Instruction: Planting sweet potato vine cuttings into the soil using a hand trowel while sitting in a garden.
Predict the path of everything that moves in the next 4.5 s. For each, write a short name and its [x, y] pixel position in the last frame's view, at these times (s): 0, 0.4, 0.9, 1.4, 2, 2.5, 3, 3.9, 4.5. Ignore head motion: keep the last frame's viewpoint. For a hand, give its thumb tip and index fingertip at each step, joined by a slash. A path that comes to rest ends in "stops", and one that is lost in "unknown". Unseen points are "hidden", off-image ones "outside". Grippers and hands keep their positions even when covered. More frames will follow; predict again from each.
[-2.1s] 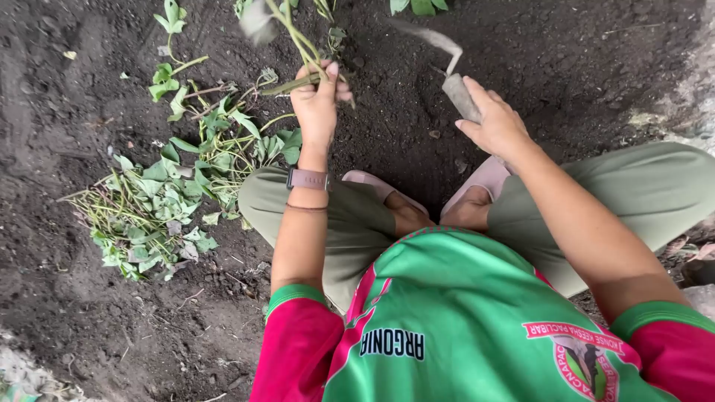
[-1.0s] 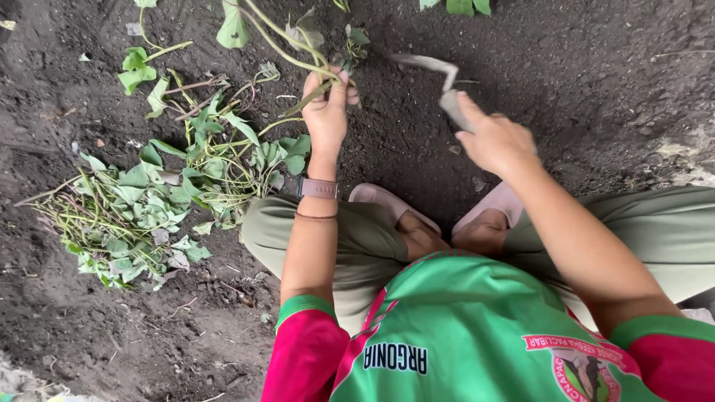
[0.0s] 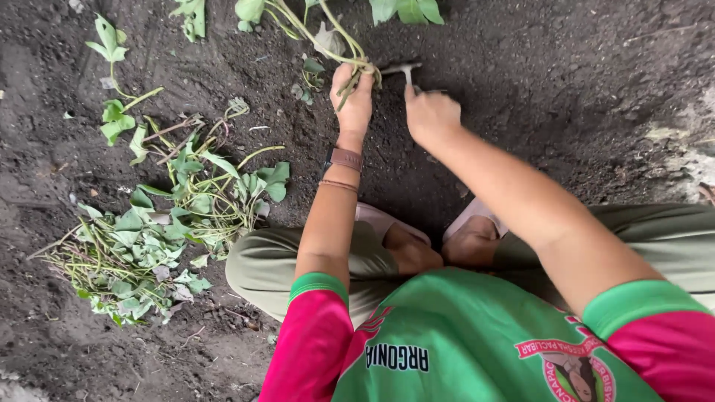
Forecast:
metal hand trowel: [409, 80] [411, 93] [419, 79] [426, 62] [426, 66] [426, 66] [421, 79] [431, 83] [422, 82]
leafy vine cutting with looped stem: [346, 54] [343, 58] [351, 81] [371, 74] [377, 56] [380, 52] [382, 61] stops
left hand: [369, 67]/[368, 62] [367, 69]/[367, 72] [374, 80]/[372, 81] [393, 88]/[391, 83] [397, 73]/[382, 66] [399, 69]/[389, 67] [408, 98]/[356, 72] [403, 94]/[369, 80] [378, 99]/[378, 90]
right hand: [423, 106]/[412, 84] [429, 129]/[414, 106] [436, 112]/[424, 86] [432, 110]/[437, 74] [432, 108]/[438, 73] [426, 113]/[434, 77] [419, 122]/[431, 85] [427, 129]/[439, 91] [420, 120]/[431, 85]

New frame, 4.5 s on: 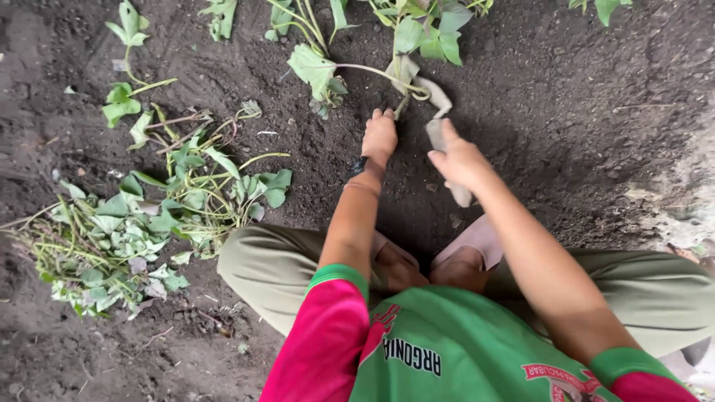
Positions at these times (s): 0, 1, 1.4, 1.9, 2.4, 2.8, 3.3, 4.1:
metal hand trowel: [439, 117] [400, 181] [405, 182] [401, 186] [390, 232] [380, 219] [371, 223] [389, 195]
left hand: [388, 124]/[389, 116] [386, 157]/[372, 132] [358, 147]/[356, 138] [318, 147]/[319, 144] [325, 182]/[313, 174] [362, 175]/[335, 158] [358, 178]/[332, 161] [326, 152]/[312, 152]
right hand: [433, 153]/[446, 122] [393, 182]/[399, 185] [411, 226]/[421, 187] [413, 228]/[424, 194] [408, 253]/[403, 242] [383, 228]/[385, 220] [372, 245]/[375, 219] [405, 233]/[401, 196]

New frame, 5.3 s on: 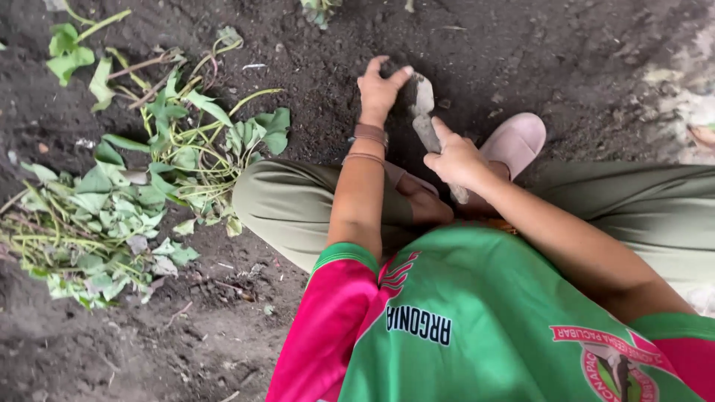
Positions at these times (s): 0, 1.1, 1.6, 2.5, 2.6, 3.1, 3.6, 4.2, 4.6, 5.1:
metal hand trowel: [421, 115] [448, 122] [455, 107] [499, 142] [497, 140] [490, 124] [511, 117] [524, 130] [513, 131] [512, 118]
left hand: [409, 69]/[389, 58] [437, 77]/[410, 49] [445, 58]/[411, 44] [459, 86]/[443, 61] [457, 86]/[440, 60] [454, 93]/[440, 66] [451, 63]/[437, 47] [465, 39]/[450, 27] [478, 88]/[469, 67] [504, 85]/[486, 54]
right hand: [432, 157]/[436, 118] [445, 132]/[448, 136] [456, 141]/[459, 114] [504, 144]/[499, 151] [509, 147]/[503, 152] [491, 123]/[489, 130] [508, 166]/[518, 124] [519, 166]/[534, 137] [512, 134]/[508, 145] [507, 137]/[509, 127]

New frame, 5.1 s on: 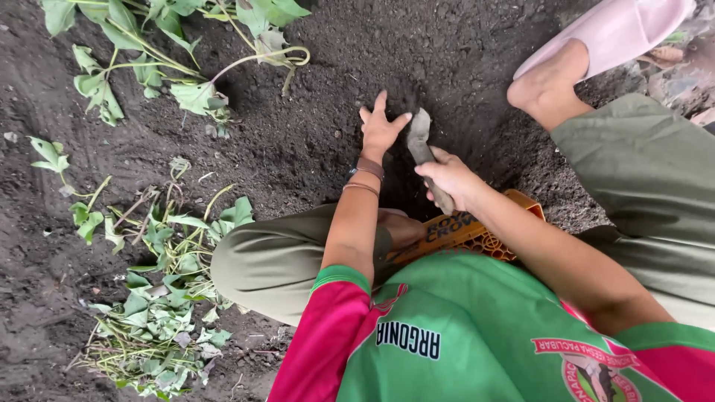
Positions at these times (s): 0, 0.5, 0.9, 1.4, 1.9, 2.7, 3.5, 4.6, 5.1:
metal hand trowel: [419, 145] [443, 15] [402, 77] [398, 123] [266, 190] [272, 187] [274, 201] [398, 219] [465, 171]
vine cutting with holed leaf: hidden hidden hidden [202, 262] [202, 262] [202, 262] [203, 275] [364, 116] [455, 99]
bare stem piece: hidden hidden hidden hidden hidden hidden hidden [299, 214] [345, 195]
left hand: [408, 113]/[384, 91] [380, 41]/[374, 32] [325, 100]/[331, 89] [269, 121]/[272, 100] [149, 226]/[157, 225] [164, 279]/[160, 272] [207, 305]/[211, 305] [344, 256]/[357, 232] [403, 237]/[409, 229]
right hand: [416, 168]/[425, 150] [443, 80]/[462, 28] [413, 129]/[424, 84] [407, 160]/[408, 144] [309, 213]/[291, 187] [304, 207]/[293, 187] [309, 219]/[296, 199] [410, 255]/[408, 247] [445, 206]/[445, 201]

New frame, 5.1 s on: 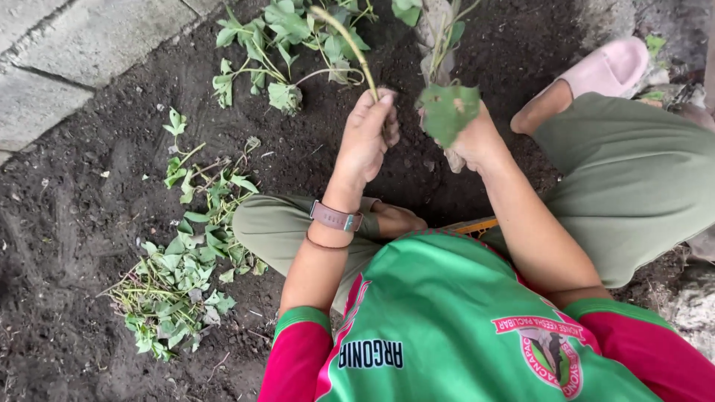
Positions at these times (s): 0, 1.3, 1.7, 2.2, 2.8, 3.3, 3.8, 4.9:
metal hand trowel: [438, 76] [420, 63] [357, 60] [369, 114] [426, 133] [425, 27] [424, 45] [403, 29]
vine cutting with holed leaf: [445, 56] [434, 36] [376, 65] [375, 111] [392, 152] [366, 40] [344, 16] [363, 10]
bare stem piece: [355, 47] [134, 232] hidden hidden hidden hidden hidden hidden
left hand: [388, 98]/[393, 98] [152, 224]/[150, 218] [348, 125]/[349, 102] [372, 141]/[376, 124] [408, 170]/[417, 160] [364, 40]/[380, 33] [346, 37]/[354, 28] [370, 42]/[367, 45]
right hand: [423, 102]/[427, 107] [423, 94]/[410, 89] [378, 93]/[374, 100] [380, 161]/[384, 150] [417, 189]/[424, 169] [424, 88]/[438, 20] [451, 76]/[438, 55] [427, 41]/[420, 45]

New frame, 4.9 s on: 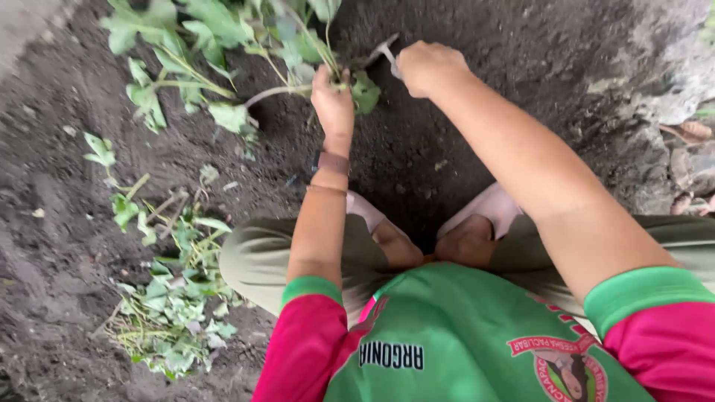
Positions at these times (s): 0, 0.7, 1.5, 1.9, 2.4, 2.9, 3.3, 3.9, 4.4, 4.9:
metal hand trowel: [392, 61] [424, 67] [410, 71] [406, 72] [399, 74] [416, 69] [406, 76] [434, 76] [493, 93] [562, 58]
vine cutting with holed leaf: [332, 61] [353, 62] [378, 40] [378, 30] stops
left hand: [344, 70]/[340, 75] [359, 74]/[356, 80] [377, 76]/[368, 64] [384, 88]/[351, 65] [376, 78]/[371, 76] [374, 73]/[355, 64] [387, 79]/[368, 60] [373, 87]/[359, 67] [357, 114]/[350, 112] [413, 95]/[410, 97]
right hand: [427, 84]/[417, 85] [452, 115]/[446, 79] [416, 117]/[425, 85] [409, 126]/[418, 89] [397, 130]/[409, 87] [416, 125]/[428, 83] [407, 125]/[417, 87] [438, 130]/[442, 89] [489, 147]/[503, 108] [540, 95]/[561, 74]

